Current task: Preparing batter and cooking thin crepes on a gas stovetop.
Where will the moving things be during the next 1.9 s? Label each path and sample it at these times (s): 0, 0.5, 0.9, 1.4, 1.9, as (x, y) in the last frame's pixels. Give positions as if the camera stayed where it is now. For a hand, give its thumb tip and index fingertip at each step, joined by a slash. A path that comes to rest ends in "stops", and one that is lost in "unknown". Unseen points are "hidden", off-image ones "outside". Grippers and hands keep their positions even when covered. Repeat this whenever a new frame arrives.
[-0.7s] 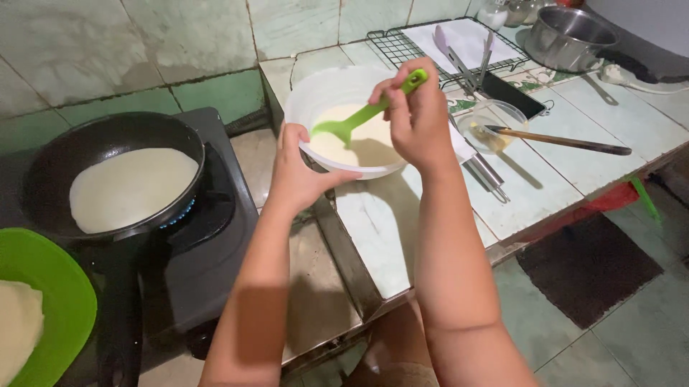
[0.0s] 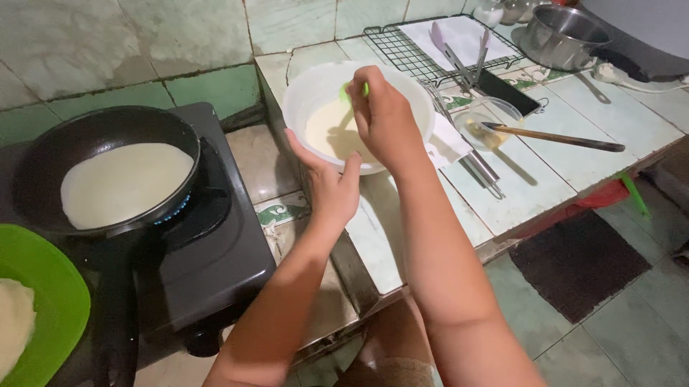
green plastic spoon: (349, 92) (344, 108) (374, 102) (342, 95) (352, 116)
left hand: (355, 155)/(285, 131) (323, 146)/(281, 108) (331, 145)/(290, 126) (350, 158)/(302, 130) (305, 140)/(297, 109)
right hand: (354, 91)/(362, 82) (361, 97)/(369, 91) (388, 86)/(394, 78) (351, 106)/(353, 94) (378, 101)/(384, 97)

